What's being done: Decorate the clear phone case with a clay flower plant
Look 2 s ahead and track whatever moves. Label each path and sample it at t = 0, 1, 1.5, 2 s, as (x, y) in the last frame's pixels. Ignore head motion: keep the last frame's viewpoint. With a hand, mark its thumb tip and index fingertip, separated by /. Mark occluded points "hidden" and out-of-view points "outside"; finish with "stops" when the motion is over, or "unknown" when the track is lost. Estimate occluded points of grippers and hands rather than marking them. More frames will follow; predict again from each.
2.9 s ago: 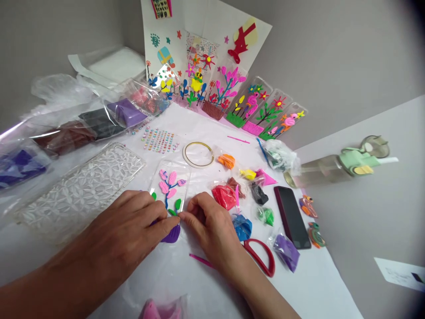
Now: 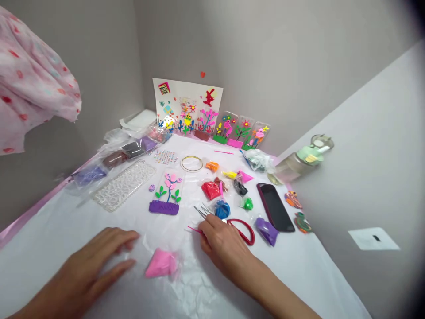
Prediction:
pink clay sculpting tool: (199, 232) (201, 235) (202, 236) (198, 185)
bag of light pink clay: (163, 264) (173, 229) stops
left hand: (128, 259)/(135, 240) (185, 230)/(190, 228) unknown
right hand: (208, 237)/(202, 241) (191, 224)/(201, 231) (207, 237)/(205, 242) (197, 192)/(194, 196)

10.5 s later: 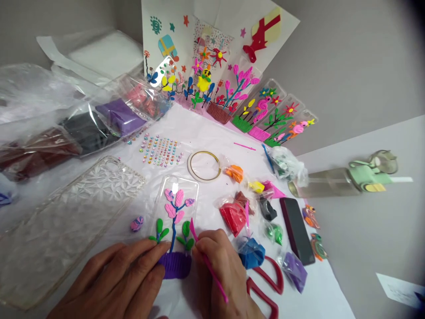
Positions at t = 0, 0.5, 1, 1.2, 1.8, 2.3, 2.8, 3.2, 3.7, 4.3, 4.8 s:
pink clay sculpting tool: (208, 262) (203, 257) (217, 257) (245, 248) (228, 246) (223, 245) (226, 241) (225, 239) (232, 274) (221, 270) (214, 276)
right hand: (206, 264)/(192, 249) (204, 253)/(187, 248) (212, 249)/(197, 247) (234, 242)/(227, 249) (221, 244)/(214, 254) (217, 243)/(211, 257) (221, 239)/(215, 250) (219, 236)/(215, 246) (217, 266)/(212, 266) (206, 260)/(201, 263) (212, 266)/(194, 267)

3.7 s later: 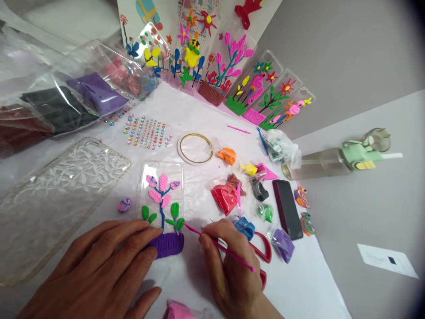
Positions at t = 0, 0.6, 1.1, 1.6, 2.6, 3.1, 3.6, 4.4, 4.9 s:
pink clay sculpting tool: (218, 246) (208, 244) (202, 250) (195, 253) (195, 265) (234, 233) (215, 235) (213, 233) (214, 230)
right hand: (205, 241)/(199, 240) (194, 236)/(189, 238) (201, 241)/(182, 242) (195, 243)/(178, 246) (193, 251)/(175, 253) (218, 229)/(215, 239) (203, 231)/(200, 243) (202, 229)/(199, 241) (205, 226)/(202, 238)

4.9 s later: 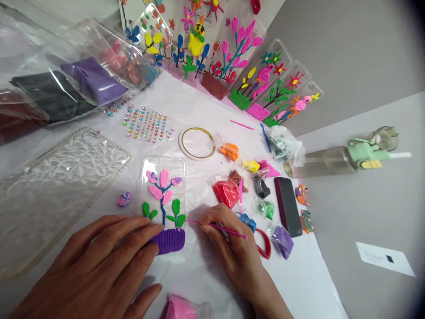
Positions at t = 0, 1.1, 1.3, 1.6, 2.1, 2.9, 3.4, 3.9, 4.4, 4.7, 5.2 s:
pink clay sculpting tool: (216, 227) (235, 218) (231, 222) (205, 237) (200, 237) (198, 243) (198, 238) (199, 240) (202, 234) (207, 234) (195, 241)
left hand: (159, 275)/(162, 252) (158, 278)/(163, 252) (158, 276)/(164, 252) (160, 279)/(164, 252) (161, 280)/(163, 253) (161, 282)/(162, 252) (162, 278)/(162, 254) (167, 270)/(172, 241) (171, 271)/(173, 242) (170, 274)/(173, 243) (166, 275)/(172, 249)
right hand: (207, 222)/(203, 234) (220, 214)/(217, 224) (216, 218)/(210, 227) (196, 234)/(185, 238) (194, 235)/(181, 240) (199, 235)/(179, 240) (196, 234)/(182, 240) (193, 235)/(180, 238) (194, 234)/(185, 238) (196, 234)/(186, 234) (189, 237)/(176, 237)

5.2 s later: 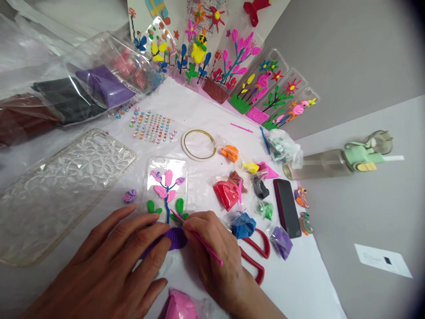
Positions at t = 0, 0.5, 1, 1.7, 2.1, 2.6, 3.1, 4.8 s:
pink clay sculpting tool: (197, 236) (195, 239) (196, 238) (197, 242) (209, 230) (204, 231) (204, 229) (232, 224)
left hand: (169, 268)/(174, 244) (152, 264)/(167, 255) (156, 267)/(168, 252) (159, 274)/(167, 253) (163, 268)/(169, 250) (164, 271)/(169, 252) (161, 271)/(168, 253) unknown
right hand: (190, 232)/(179, 232) (193, 234)/(177, 233) (194, 234)/(178, 234) (195, 237)/(181, 237) (200, 228)/(193, 233) (192, 229)/(185, 235) (193, 228)/(185, 234) (227, 219)/(221, 224)

